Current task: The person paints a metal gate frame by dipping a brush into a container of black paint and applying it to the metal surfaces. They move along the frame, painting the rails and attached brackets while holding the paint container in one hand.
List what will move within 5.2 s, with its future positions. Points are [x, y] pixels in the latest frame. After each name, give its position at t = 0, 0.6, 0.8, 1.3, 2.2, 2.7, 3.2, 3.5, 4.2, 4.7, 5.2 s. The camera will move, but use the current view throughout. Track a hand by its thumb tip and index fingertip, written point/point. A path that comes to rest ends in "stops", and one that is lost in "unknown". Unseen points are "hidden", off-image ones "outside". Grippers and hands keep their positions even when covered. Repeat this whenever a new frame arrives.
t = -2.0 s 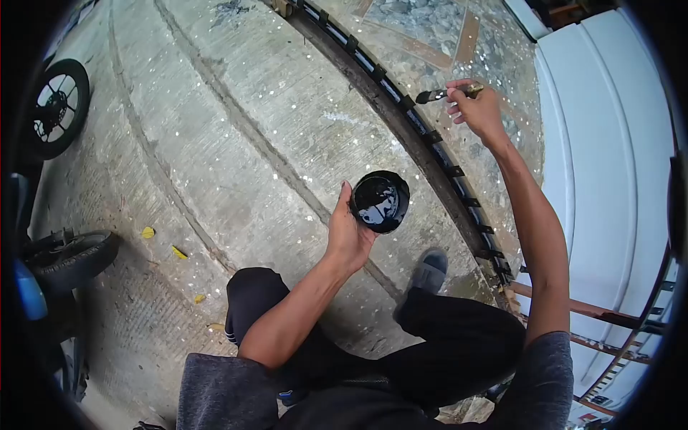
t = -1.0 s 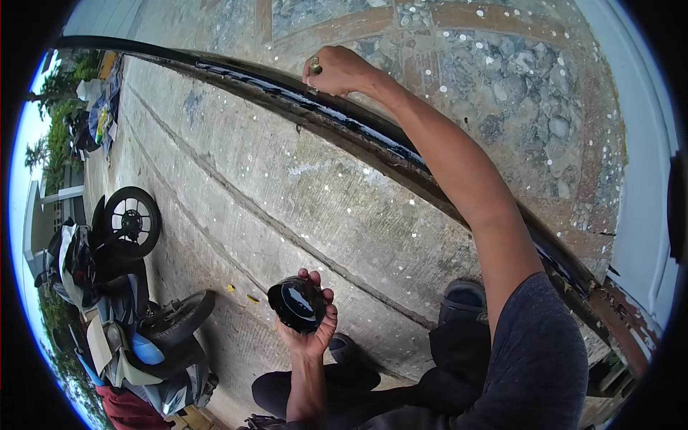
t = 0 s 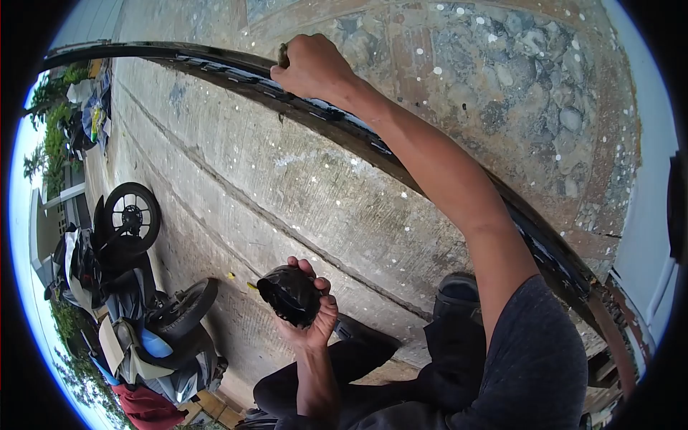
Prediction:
small round black paint container: [289, 296] [294, 287] [313, 283] [348, 279] [398, 262] [412, 262] [439, 273] [448, 262] [457, 257] [453, 263] [416, 282]
paintbrush with gray and yellow handle: [284, 58] [309, 26] [414, 93] [463, 155] [513, 178] [573, 226] [584, 253] [585, 250] [583, 244] [582, 247] [574, 244]
left hand: [270, 288]/[288, 258] [277, 281]/[297, 250] [303, 279]/[318, 245] [336, 272]/[358, 239] [389, 257]/[408, 222] [402, 254]/[424, 223] [432, 263]/[454, 233] [442, 252]/[460, 225] [452, 248]/[469, 221] [447, 255]/[465, 227] [400, 269]/[432, 247]
right hand: [277, 69]/[291, 75] [323, 24]/[320, 28] [413, 103]/[425, 108] [460, 168]/[451, 166] [515, 195]/[508, 192] [567, 234]/[560, 229] [578, 266]/[574, 260] [590, 246]/[583, 245] [589, 238]/[582, 243] [590, 238]/[583, 244] [571, 249]/[566, 244]

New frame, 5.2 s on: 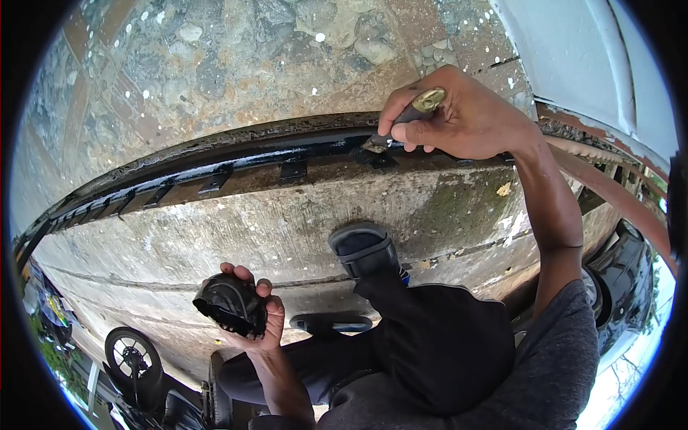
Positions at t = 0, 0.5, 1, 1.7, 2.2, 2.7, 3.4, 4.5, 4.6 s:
small round black paint container: [230, 304] [246, 296] [247, 304] [248, 315] [242, 353] [326, 347] [439, 307] [447, 292] [448, 293]
paintbrush with gray and yellow handle: [402, 123] [486, 128] [487, 106] [495, 127] [531, 258] [516, 224] [522, 207] [539, 214] [535, 208]
left hand: [208, 303]/[221, 264] [229, 297]/[237, 250] unknown
right hand: [399, 133]/[391, 131] [480, 134]/[477, 130] [486, 104]/[481, 109] [497, 121]/[493, 125] [545, 264]/[540, 254] [521, 227]/[520, 217] [524, 208]/[523, 196] [540, 208]/[546, 200] [535, 205]/[540, 197]

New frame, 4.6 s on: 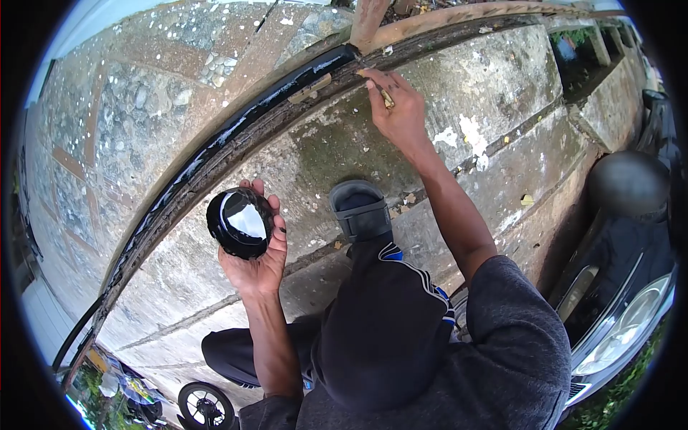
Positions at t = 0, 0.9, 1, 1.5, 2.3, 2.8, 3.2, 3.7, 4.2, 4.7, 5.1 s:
small round black paint container: [240, 223] [303, 166] [305, 164] [315, 123] [299, 155] [274, 219] [252, 251] [229, 282] [225, 285] [230, 296] [229, 294]
paintbrush with gray and yellow handle: [378, 88] [346, 167] [348, 165] [386, 155] [378, 79] [380, 85] [372, 84] [371, 88] [357, 91] [307, 38] [305, 35]
left hand: [221, 216]/[245, 184] [262, 161]/[298, 142] [265, 161]/[301, 139] [293, 115]/[324, 92] [279, 147]/[308, 127] [255, 212]/[277, 188] [233, 245]/[252, 219] [213, 279]/[224, 254] [208, 284]/[219, 257] [211, 295]/[222, 267] [211, 294]/[221, 267]
right hand: [373, 85]/[370, 73] [342, 170]/[339, 156] [346, 170]/[338, 155] [400, 174]/[393, 157] [380, 86]/[376, 71] [376, 84]/[370, 72] [369, 86]/[362, 74] [373, 94]/[367, 84] [357, 92]/[350, 81] [307, 32]/[320, 34] [302, 33]/[320, 35]

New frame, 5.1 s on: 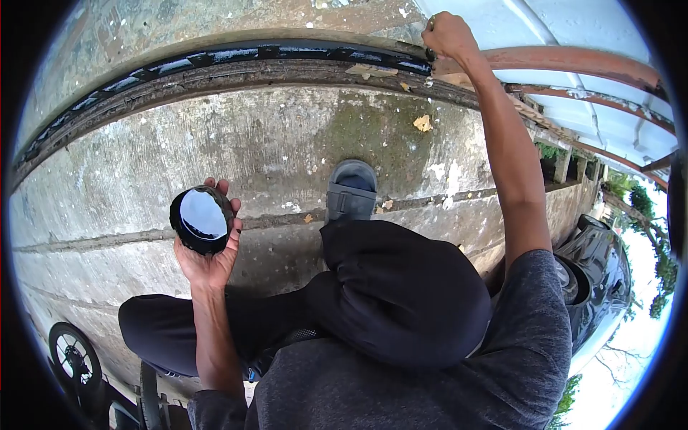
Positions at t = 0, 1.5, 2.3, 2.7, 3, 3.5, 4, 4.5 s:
small round black paint container: [202, 219] [203, 211] [211, 203] [209, 200] stops
paintbrush with gray and yellow handle: [430, 38] [443, 86] [429, 94] [413, 93] [389, 90] [412, 103] [361, 99] [398, 102]
left hand: [178, 209]/[209, 179] [179, 200]/[212, 170] [194, 191]/[224, 165] stops
right hand: [431, 35]/[438, 47] [441, 90]/[440, 82] [424, 94]/[427, 88] [414, 91]/[414, 88] [388, 88]/[392, 86] [408, 99]/[410, 94] [356, 99]/[359, 88] [396, 101]/[401, 93]

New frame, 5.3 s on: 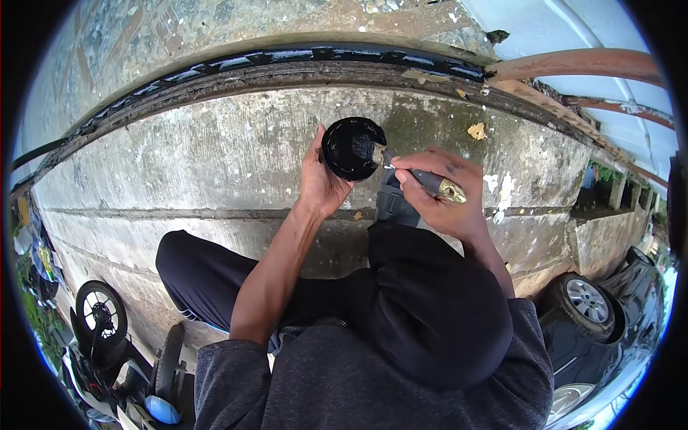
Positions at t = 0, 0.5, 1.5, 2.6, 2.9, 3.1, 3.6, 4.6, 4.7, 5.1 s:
small round black paint container: [354, 148] [381, 112] [358, 119] [346, 126] [343, 128] [340, 129] [338, 125] [334, 121] stops
paintbrush with gray and yellow handle: [410, 169] [443, 150] [467, 120] [448, 118] [431, 114] [442, 113] [462, 117] [463, 115] [448, 108] [463, 112]
left hand: [320, 128]/[360, 126] [360, 98]/[394, 90] [345, 109]/[376, 102] [332, 115]/[364, 107] [328, 118]/[361, 109] [327, 119]/[357, 109] [323, 114]/[355, 106] [324, 112]/[351, 101] stops
right hand: [405, 174]/[403, 164] [444, 169]/[444, 149] [464, 111]/[465, 104] [443, 111]/[446, 104] [423, 108]/[426, 100] [433, 106]/[434, 99] [460, 108]/[457, 103] [452, 97]/[445, 96] stops

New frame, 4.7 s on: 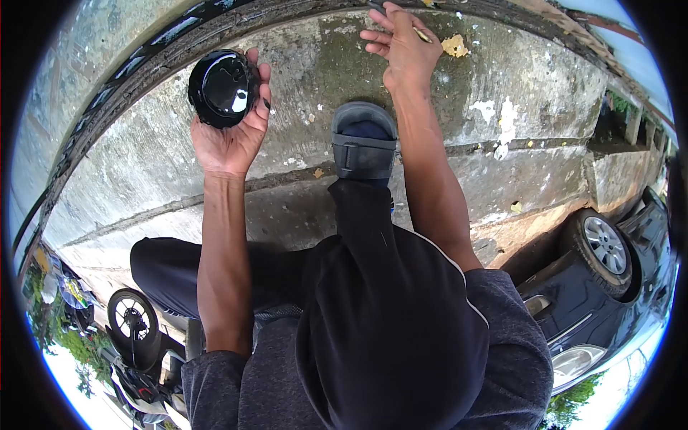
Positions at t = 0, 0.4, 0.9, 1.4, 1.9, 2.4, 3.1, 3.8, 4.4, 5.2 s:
small round black paint container: [224, 88] [226, 85] [222, 88] [220, 86] [218, 89] [218, 90] [213, 93] [216, 90] [210, 92] [221, 87]
paintbrush with gray and yellow handle: [396, 19] [423, 23] [428, 28] [453, 28] [412, 30] [350, 34] [415, 33] [397, 27] [424, 25] [385, 34]
left hand: [208, 84]/[238, 55] [206, 81]/[239, 52] [202, 83]/[236, 55] [202, 81]/[235, 53] [198, 84]/[231, 55] [196, 85]/[230, 55] [193, 89]/[225, 59] [196, 84]/[227, 54] [191, 88]/[222, 57] [201, 81]/[236, 51]
right hand: [394, 6]/[386, 6] [404, 4]/[393, 3] [425, 17]/[416, 15] [435, 8]/[426, 5] [405, 18]/[406, 8] [335, 24]/[335, 9] [401, 18]/[400, 8] [384, 14]/[386, 5] [416, 11]/outside [375, 17]/[375, 7]

